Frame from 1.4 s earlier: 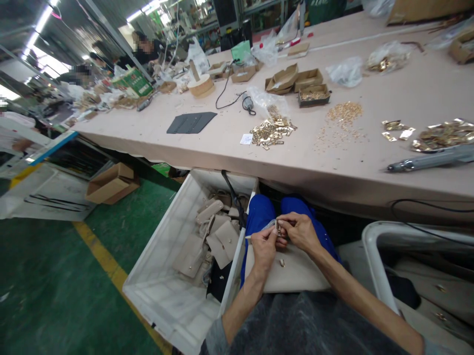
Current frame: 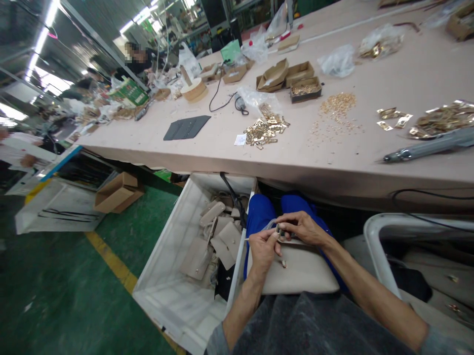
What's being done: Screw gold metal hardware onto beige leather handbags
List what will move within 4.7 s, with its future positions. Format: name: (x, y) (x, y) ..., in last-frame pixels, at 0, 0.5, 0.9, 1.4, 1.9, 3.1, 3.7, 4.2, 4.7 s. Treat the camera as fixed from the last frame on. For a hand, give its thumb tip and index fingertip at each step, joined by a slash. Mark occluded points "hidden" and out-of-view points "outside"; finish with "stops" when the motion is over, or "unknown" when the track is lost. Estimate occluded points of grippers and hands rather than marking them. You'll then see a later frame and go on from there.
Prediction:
left hand: (278, 231)/(282, 232) (286, 237)/(283, 227) (286, 236)/(283, 228) (282, 236)/(283, 228) (283, 237)/(288, 234) (277, 228)/(284, 233) (278, 237)/(283, 241) (277, 232)/(284, 238) (278, 229)/(283, 230)

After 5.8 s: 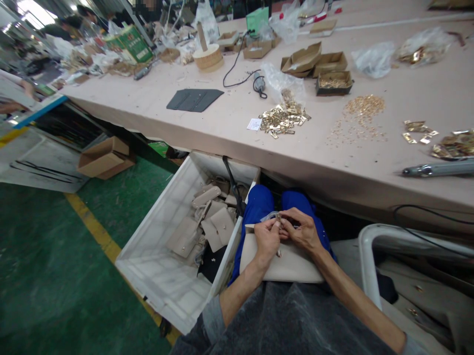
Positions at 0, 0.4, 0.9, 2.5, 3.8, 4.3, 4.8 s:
beige leather handbag: (282, 258) (282, 258) (283, 259) (283, 256) (287, 248) (288, 242) (289, 237)
gray corded electric screwdriver: (443, 170) (443, 170) (443, 170) (443, 170) outside (452, 137) (422, 138)
right hand: (284, 219)/(279, 216) (283, 219)/(279, 218) (283, 218)/(278, 217) (295, 210)/(292, 205) outside outside (443, 106)/(437, 120)

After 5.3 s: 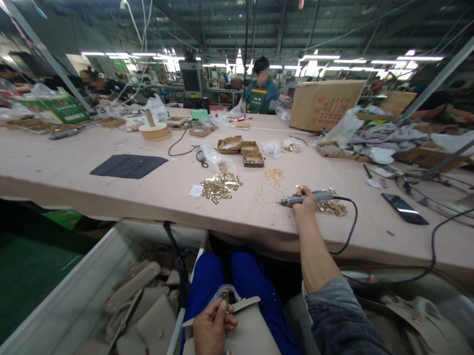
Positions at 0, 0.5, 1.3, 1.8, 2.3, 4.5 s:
beige leather handbag: (236, 330) (237, 330) (237, 333) (236, 335) (237, 337) outside
gold metal clasp: (224, 297) (225, 297) (224, 298) (224, 299) (224, 297) (224, 309)
gray corded electric screwdriver: (307, 199) (311, 201) (312, 202) (313, 203) (313, 202) (240, 297)
left hand: (228, 299)/(231, 304) (230, 300)/(231, 303) (229, 300)/(231, 305) (228, 302)/(230, 306) (227, 301)/(231, 307) (227, 310)/(233, 320)
right hand: (305, 186)/(307, 191) (309, 187)/(310, 192) (309, 188)/(311, 193) (309, 188)/(312, 194) (312, 187)/(314, 194) (217, 295)/(224, 298)

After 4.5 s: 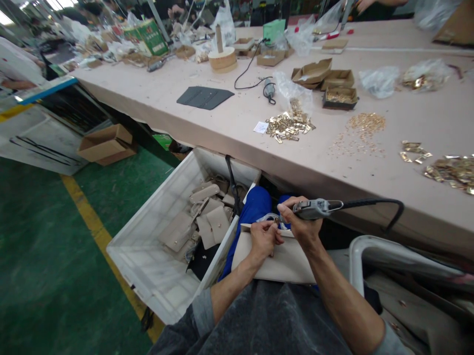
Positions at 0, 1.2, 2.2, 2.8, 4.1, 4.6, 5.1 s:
beige leather handbag: (276, 256) (281, 246) stops
gray corded electric screwdriver: (311, 209) (432, 161) hidden (418, 162) stops
right hand: (280, 206)/(285, 211) (441, 144)/(447, 154) unknown

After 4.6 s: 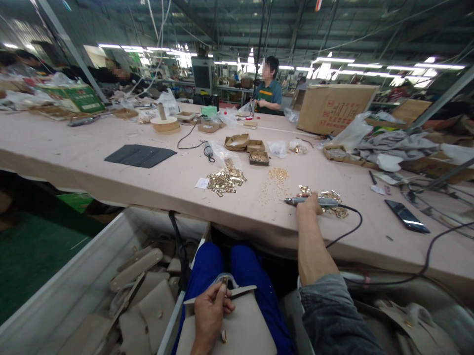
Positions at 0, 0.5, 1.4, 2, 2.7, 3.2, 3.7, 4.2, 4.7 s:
beige leather handbag: (233, 321) (233, 322) (227, 342) (226, 340) (226, 342) (225, 343) (225, 343) (225, 343) (219, 347)
gold metal clasp: (224, 282) (224, 282) (224, 285) (222, 284) (222, 284) (222, 284) (222, 284) (222, 285) (216, 287)
gray corded electric screwdriver: (311, 202) (311, 202) (283, 230) (250, 264) (248, 264) (249, 264) (248, 264) (249, 267) (235, 284)

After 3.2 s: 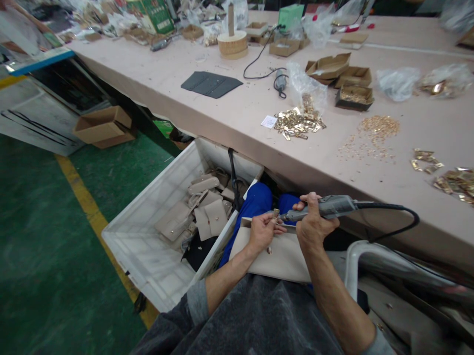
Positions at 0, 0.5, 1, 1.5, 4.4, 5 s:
gray corded electric screwdriver: (320, 209) (319, 209) (320, 211) (303, 219) outside (467, 203)
left hand: (280, 218)/(282, 219) (279, 219)/(282, 220) (280, 219)/(282, 219) (280, 218)/(282, 221) (281, 233)/(285, 227) (285, 233)/(286, 229)
right hand: (313, 193)/(312, 199) (314, 193)/(311, 199) (312, 194)/(309, 201) (277, 210)/(280, 213) outside (469, 195)/(473, 207)

